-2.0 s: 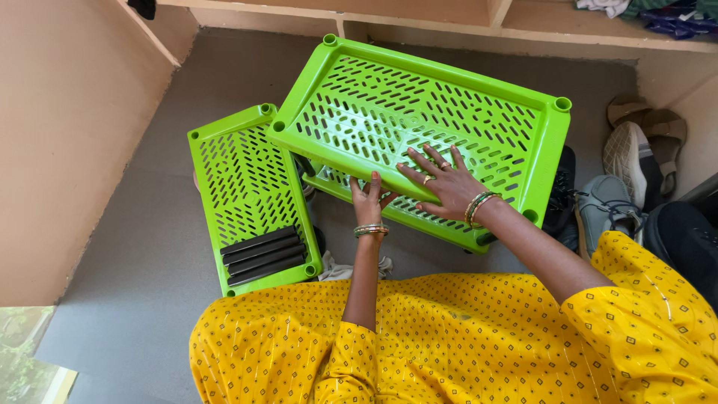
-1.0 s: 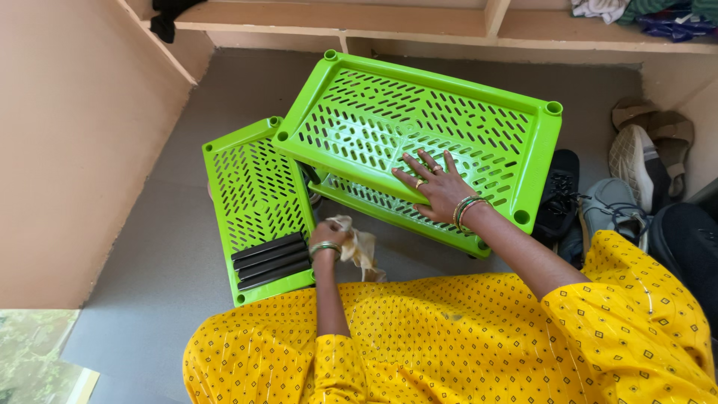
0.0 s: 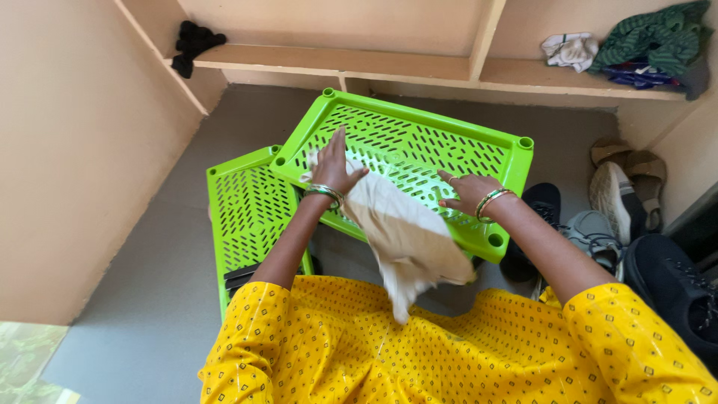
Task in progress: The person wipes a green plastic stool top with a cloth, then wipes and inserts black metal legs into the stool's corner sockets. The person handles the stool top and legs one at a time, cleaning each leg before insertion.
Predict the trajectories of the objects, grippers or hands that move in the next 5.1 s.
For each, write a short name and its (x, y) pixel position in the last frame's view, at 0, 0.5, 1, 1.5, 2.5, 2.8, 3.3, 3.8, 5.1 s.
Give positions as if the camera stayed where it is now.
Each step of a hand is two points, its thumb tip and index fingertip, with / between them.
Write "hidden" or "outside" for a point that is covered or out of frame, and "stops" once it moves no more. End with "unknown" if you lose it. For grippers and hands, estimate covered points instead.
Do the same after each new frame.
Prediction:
off-white cleaning cloth: (398, 233) (391, 205) (331, 185) (361, 180) (355, 180) (350, 168) (358, 164) (375, 167) (406, 184)
left hand: (371, 171)/(342, 122) (394, 179)/(400, 178) (334, 158)/(313, 142) (372, 169)/(366, 139) (356, 140)/(346, 124) (351, 129)/(338, 115) (368, 122)/(355, 107) (405, 132)/(386, 115) (443, 170)/(434, 147)
right hand: (439, 204)/(439, 169) (444, 208)/(444, 178) (442, 208)/(443, 180) (440, 208)/(441, 179) (428, 221)/(438, 178) (427, 222)/(437, 178) (426, 222)/(435, 179) (428, 223)/(437, 181) (475, 238)/(491, 177)

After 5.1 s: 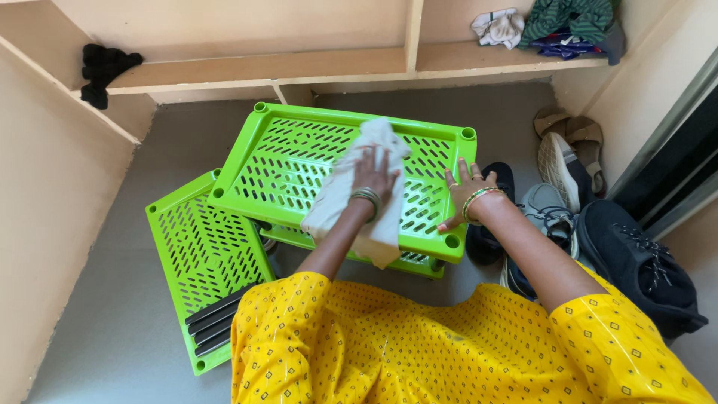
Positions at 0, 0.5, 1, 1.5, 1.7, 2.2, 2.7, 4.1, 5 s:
off-white cleaning cloth: (361, 193) (378, 193) (387, 199) (391, 196) (394, 204) (395, 217) (363, 214) (433, 226) (446, 204)
left hand: (400, 169)/(387, 146) (401, 158)/(378, 137) (431, 159)/(432, 139) (442, 154)/(449, 130) (436, 163)/(446, 144) (438, 207)/(444, 177) (389, 208)/(376, 172) (428, 182)/(419, 169) (445, 172)/(432, 160)
right hand: (440, 236)/(448, 169) (438, 237)/(448, 167) (454, 231)/(461, 153) (459, 229)/(476, 163) (461, 230)/(476, 164) (460, 228)/(466, 156) (466, 225)/(457, 161) (471, 213)/(468, 161) (450, 153)/(448, 150)

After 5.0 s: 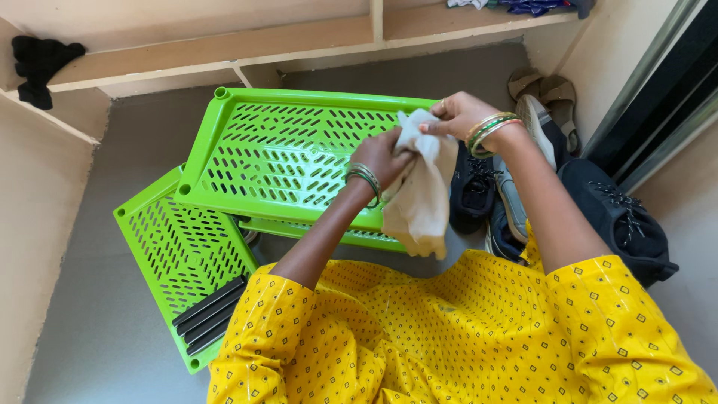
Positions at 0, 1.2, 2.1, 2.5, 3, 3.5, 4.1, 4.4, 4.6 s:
off-white cleaning cloth: (422, 185) (398, 192) (409, 203) (361, 195) (292, 274) (299, 244) (317, 245) (315, 232) (324, 218)
left hand: (418, 153)/(404, 140) (378, 137)/(363, 128) (405, 190)/(399, 161) (316, 214)/(321, 215) (257, 233)/(263, 231) (248, 233)/(232, 226) (260, 224)/(265, 225) (279, 212)/(273, 211) (277, 181)/(266, 183)
right hand: (422, 132)/(420, 130) (409, 156)/(411, 147) (407, 172)/(413, 166) (337, 222)/(340, 225) (293, 232)/(303, 232) (338, 208)/(343, 198) (353, 178)/(364, 178) (346, 175)/(354, 169) (350, 155)/(358, 152)

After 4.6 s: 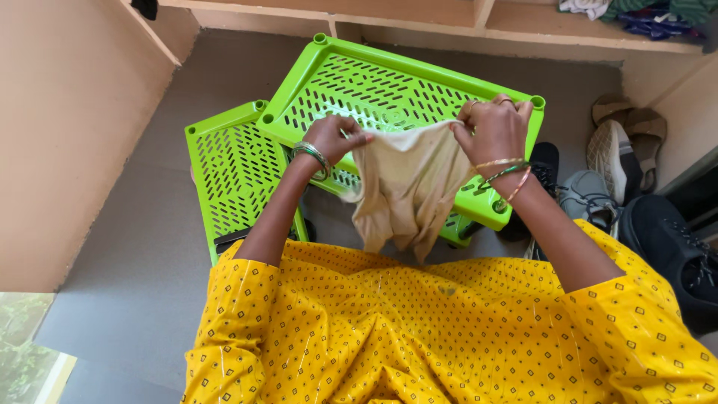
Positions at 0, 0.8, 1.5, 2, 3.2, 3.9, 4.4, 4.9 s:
off-white cleaning cloth: (406, 185) (411, 163) (448, 144) (445, 155) (481, 105) (413, 130) (427, 146) (425, 138)
left hand: (372, 139)/(357, 139) (337, 73)/(333, 87) (408, 79)/(403, 61) (401, 121)/(399, 77) (321, 100)/(309, 76) (335, 88)/(325, 82) (421, 108)/(415, 100) (404, 122)/(402, 100)
right hand: (452, 128)/(460, 127) (487, 155)/(508, 147) (562, 76)/(558, 76) (526, 130)/(541, 90) (664, 52)/(665, 55) (527, 109)/(531, 106) (437, 132)/(442, 121) (445, 103)/(448, 105)

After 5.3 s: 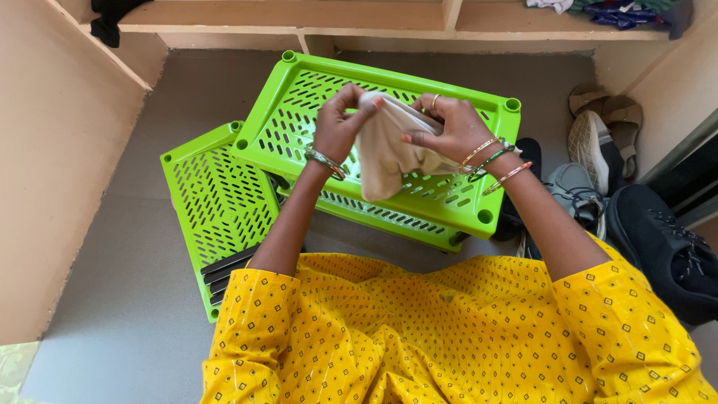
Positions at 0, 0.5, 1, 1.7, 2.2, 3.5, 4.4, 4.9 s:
off-white cleaning cloth: (395, 148) (390, 155) (411, 153) (428, 122) (419, 140) (430, 135) (449, 123) (442, 127)
left hand: (376, 101)/(370, 107) (367, 91)/(359, 89) (400, 135)/(395, 133) (384, 86)/(382, 105) (434, 103)/(417, 63) (481, 122)/(490, 97) (508, 113)/(518, 100) (502, 134)/(515, 104)
right hand: (405, 141)/(417, 120) (402, 162)/(391, 159) (435, 101)/(432, 93) (475, 85)/(490, 57) (489, 193)/(494, 126) (476, 196)/(495, 142) (472, 197)/(492, 142) (529, 137)/(528, 125)

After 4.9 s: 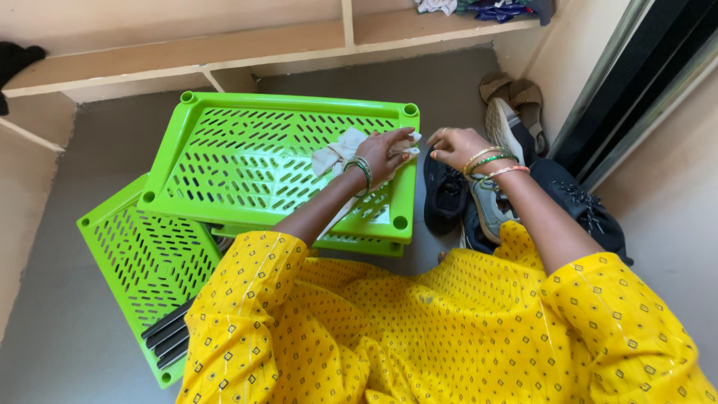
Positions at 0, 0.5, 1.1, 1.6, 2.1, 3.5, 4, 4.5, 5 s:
off-white cleaning cloth: (353, 157) (353, 210) (341, 212) (333, 210) (353, 210) (275, 187) (223, 197) (231, 201) (219, 258)
assembled green plastic tiered stool: (287, 164) (287, 164) (287, 164) (287, 164) (287, 164) (297, 153) (305, 150) (304, 150) (294, 161)
left hand: (408, 155)/(413, 128) (414, 227)/(422, 209) (405, 224)/(407, 212) (386, 240)/(395, 234) (410, 248)/(416, 245) (332, 215)/(335, 212) (287, 202)/(284, 195) (297, 202)/(296, 193) (253, 257)/(258, 253)
right hand: (431, 156)/(431, 144) (430, 192)/(420, 160) (430, 213)/(417, 163) (424, 228)/(416, 164) (429, 211)/(418, 162) (403, 220)/(380, 178) (422, 199)/(396, 163) (408, 199)/(397, 164) (284, 241)/(269, 217)

